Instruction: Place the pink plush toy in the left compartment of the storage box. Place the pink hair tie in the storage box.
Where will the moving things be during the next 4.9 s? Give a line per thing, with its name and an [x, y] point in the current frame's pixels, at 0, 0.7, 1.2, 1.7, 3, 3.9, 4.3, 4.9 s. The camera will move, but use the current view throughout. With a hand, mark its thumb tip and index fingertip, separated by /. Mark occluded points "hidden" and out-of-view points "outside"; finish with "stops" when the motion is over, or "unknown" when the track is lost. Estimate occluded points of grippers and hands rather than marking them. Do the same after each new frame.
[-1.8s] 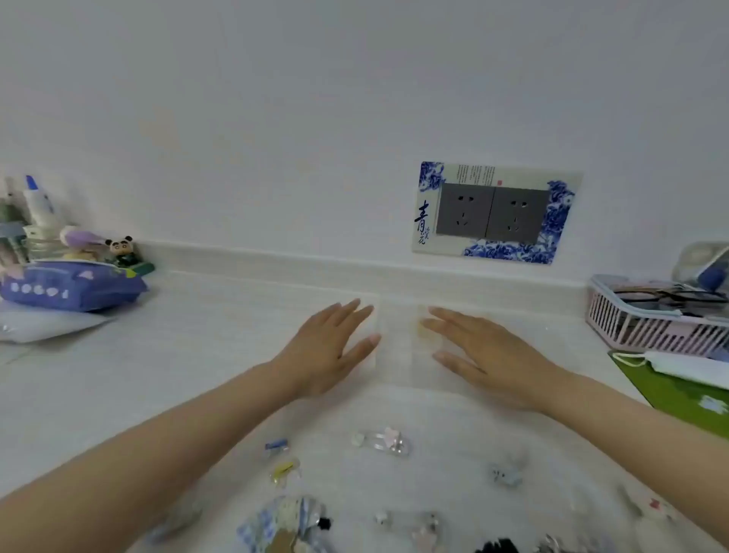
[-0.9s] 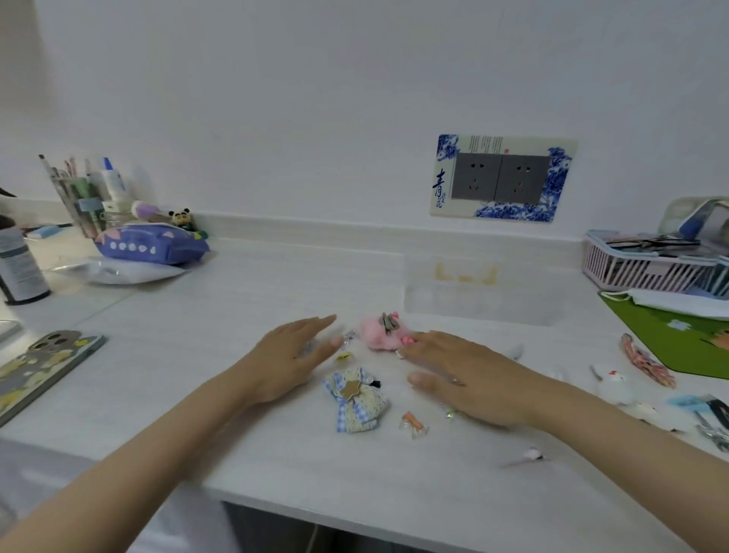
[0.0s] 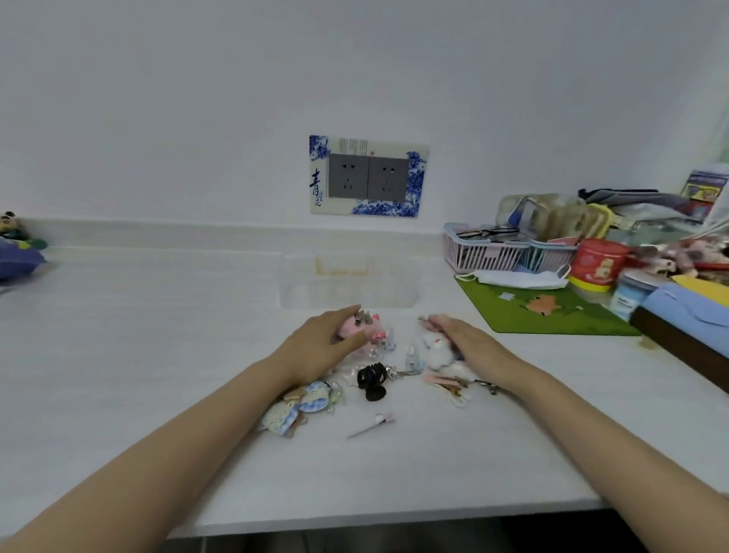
pink plush toy: [361, 327] [354, 325] [354, 325] [360, 299] [288, 276] stops
pink patterned bow hair tie: hidden [406, 338] [409, 335] [412, 332] [412, 332] [404, 325] [389, 290] [294, 257]
blue checkered bow clip: [296, 407] [323, 388] [315, 386] stops
white plush animal clip: [437, 349] [408, 350] [383, 351] stops
white plush animal clip: [459, 371] [422, 372] [392, 372] stops
black claw hair clip: [372, 381] [361, 380] [353, 368] stops
left hand: [371, 327]/[361, 302] [353, 440]/[324, 336] [332, 312]/[336, 291] [360, 300]/[361, 288] [294, 283]/[299, 257] [317, 292]/[322, 271] [342, 294]/[347, 266] [304, 262]/[307, 256]
right hand: [439, 320]/[421, 322] [370, 388]/[370, 339] [386, 315]/[374, 303] [367, 296]/[364, 279] [318, 246]/[313, 248] [405, 338]/[407, 326] [400, 284]/[398, 280] [302, 252]/[307, 246]

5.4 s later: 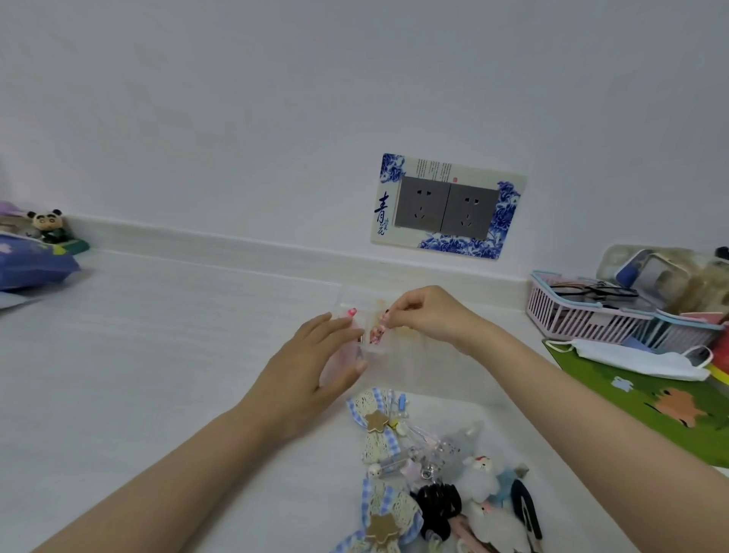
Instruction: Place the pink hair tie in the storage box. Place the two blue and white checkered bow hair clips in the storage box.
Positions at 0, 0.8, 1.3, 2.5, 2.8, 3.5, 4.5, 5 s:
pink patterned bow hair tie: [379, 327] [379, 333] [373, 351] stops
blue checkered bow clip: [377, 421] [377, 421] [377, 418] [407, 328] [404, 350] [413, 360] stops
blue checkered bow clip: [380, 522] [380, 522] [380, 522] [380, 522] [380, 522] [381, 549] [393, 434] [438, 318]
left hand: [365, 364]/[366, 327] [367, 365]/[370, 326] [390, 427]/[373, 398] [372, 376]/[372, 333] [374, 376]/[373, 336] outside/[419, 507] [409, 451]/[401, 396] [389, 357]/[386, 318]
right hand: [383, 321]/[386, 322] [393, 325]/[383, 329] [427, 403]/[414, 395] [413, 326]/[404, 311] [402, 351]/[394, 345] [437, 447]/[417, 446] [419, 457]/[410, 399] [439, 330]/[446, 297]

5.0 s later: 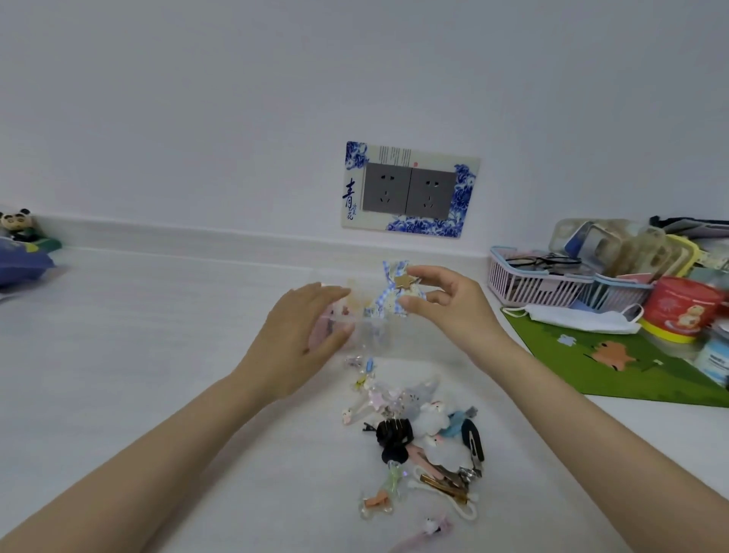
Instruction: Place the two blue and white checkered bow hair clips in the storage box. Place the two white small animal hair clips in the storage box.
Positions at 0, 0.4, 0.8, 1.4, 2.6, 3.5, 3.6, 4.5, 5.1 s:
blue checkered bow clip: [398, 288] [373, 319] [374, 314] [380, 312] stops
white plush animal clip: [432, 417] [432, 417] [432, 417] [433, 418] [360, 284] [359, 320] stops
white plush animal clip: [445, 453] [445, 453] [445, 453] [445, 453] [445, 453] [452, 458] [451, 456] [438, 379] [364, 290]
left hand: [352, 322]/[350, 290] [348, 350]/[348, 306] [348, 350]/[347, 307] [429, 440]/[433, 417] [324, 332]/[322, 300] [448, 451]/[453, 423] [448, 458]/[452, 422] [427, 395]/[422, 387] [323, 327]/[327, 297]
right hand: [397, 297]/[403, 269] [367, 301]/[367, 304] [375, 316]/[367, 321] [432, 406]/[450, 411] [359, 273]/[363, 259] [462, 450]/[459, 433] [462, 465]/[462, 445] [440, 354]/[447, 344] [361, 265]/[369, 261]

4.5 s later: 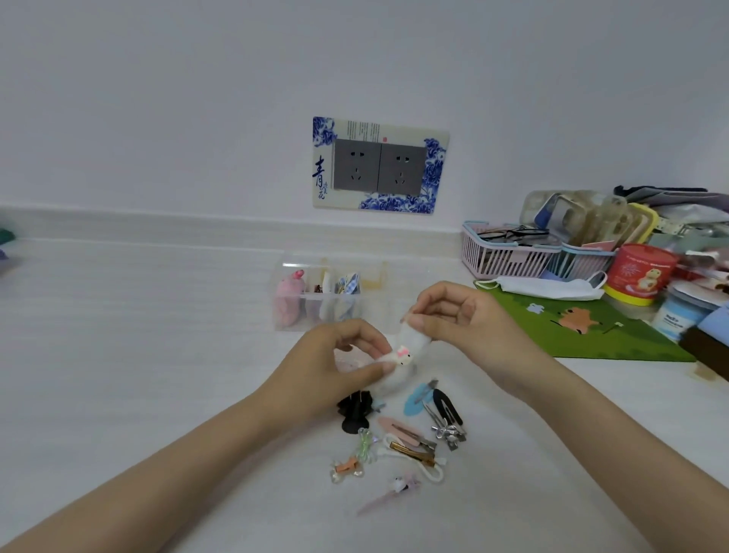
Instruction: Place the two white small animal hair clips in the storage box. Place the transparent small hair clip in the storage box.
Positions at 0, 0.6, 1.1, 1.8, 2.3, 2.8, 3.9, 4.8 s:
white plush animal clip: [406, 348] [334, 267] [323, 284] stops
pale blue translucent clip: [386, 360] [386, 360] [386, 360] [386, 360] [399, 349] [390, 265] hidden hidden
clear clip with white charm: [325, 384] [325, 384] [325, 384] [325, 384] [325, 384] [325, 384] [324, 373] [385, 268]
left hand: [395, 364]/[390, 357] [293, 304]/[296, 275] [295, 310]/[298, 288] [317, 321]/[319, 284] [339, 335]/[348, 302] [332, 326]/[343, 299] [331, 384]/[326, 370] [341, 335]/[345, 319]
right hand: [407, 324]/[413, 313] [330, 242]/[339, 237] [319, 265]/[323, 261] [370, 313]/[365, 318] [380, 355]/[375, 345] [387, 249]/[392, 250] [371, 329]/[362, 338] [391, 248]/[396, 247]

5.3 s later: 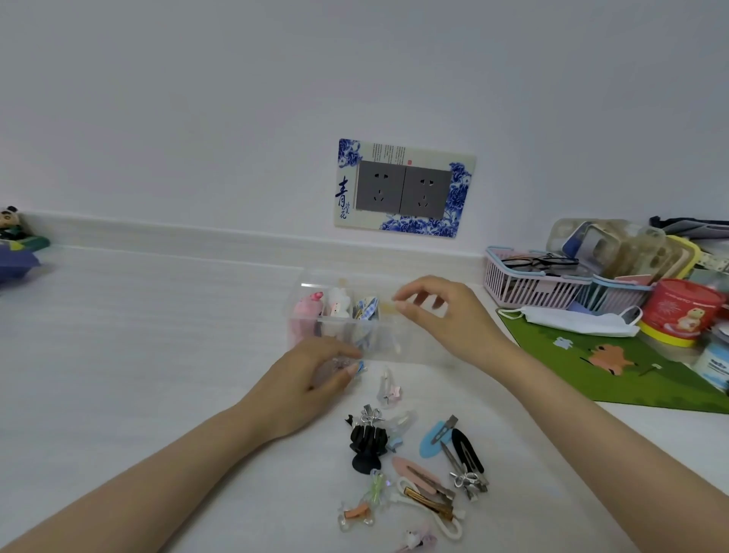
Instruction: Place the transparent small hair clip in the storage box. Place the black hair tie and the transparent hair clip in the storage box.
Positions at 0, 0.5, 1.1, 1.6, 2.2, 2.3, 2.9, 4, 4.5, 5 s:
clear clip with pink star: [390, 390] [383, 383] [373, 350] [404, 292] hidden hidden hidden hidden hidden hidden
black claw hair clip: [368, 448] [368, 448] [368, 448] [368, 448] [368, 448] [368, 447] [380, 365] [419, 344] stops
transparent hair clip: [400, 423] [400, 423] [400, 423] [400, 423] [400, 423] [400, 423] [400, 423] [400, 423] [403, 417] [388, 384]
left hand: [353, 366]/[363, 354] [364, 374]/[374, 361] [364, 345]/[361, 348] [362, 349]/[365, 338] [378, 410]/[373, 393] [378, 438]/[376, 408] [377, 359]/[384, 375] [366, 362]/[364, 315] [408, 426]/[394, 400] [397, 391]/[395, 395]
right hand: [395, 302]/[391, 301] [370, 389]/[390, 392] [372, 362]/[380, 341] [407, 277]/[416, 272] [397, 305]/[394, 301] [402, 341]/[396, 338] [383, 383]/[380, 336] [420, 316]/[411, 312] [413, 419]/[401, 399] [402, 386]/[396, 376]

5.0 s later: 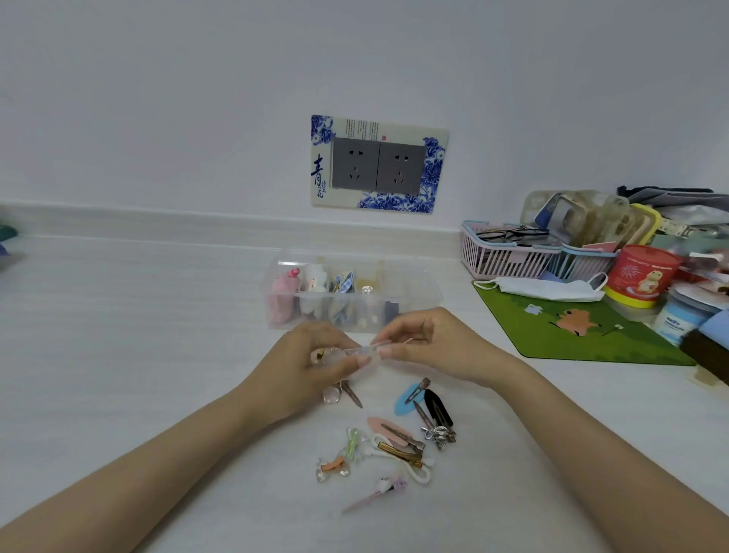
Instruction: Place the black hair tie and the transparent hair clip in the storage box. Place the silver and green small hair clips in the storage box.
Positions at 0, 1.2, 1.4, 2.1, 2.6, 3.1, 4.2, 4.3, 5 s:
transparent hair clip: [362, 351] [365, 288] hidden hidden hidden hidden hidden hidden hidden
small yellow hair clip: [320, 352] [320, 352] [320, 352] [353, 319] [375, 296] hidden hidden hidden hidden
small blue hair clip: [334, 338] [334, 338] [334, 338] [335, 339] [337, 338] [344, 341] [388, 295] [401, 268] hidden
left hand: [369, 356]/[369, 361] [331, 317]/[331, 302] [325, 333]/[328, 324] [331, 346]/[332, 348] [346, 319]/[350, 322] [338, 349]/[347, 337] [328, 352]/[341, 344] [331, 354]/[341, 345] [338, 348]/[339, 350]
right hand: [376, 353]/[371, 344] [369, 269]/[358, 282] [375, 280]/[361, 285] [365, 344]/[357, 337] [376, 303]/[381, 295] [397, 282]/[393, 278] [386, 298]/[394, 290] [396, 265]/[405, 262] [425, 321]/[427, 285]

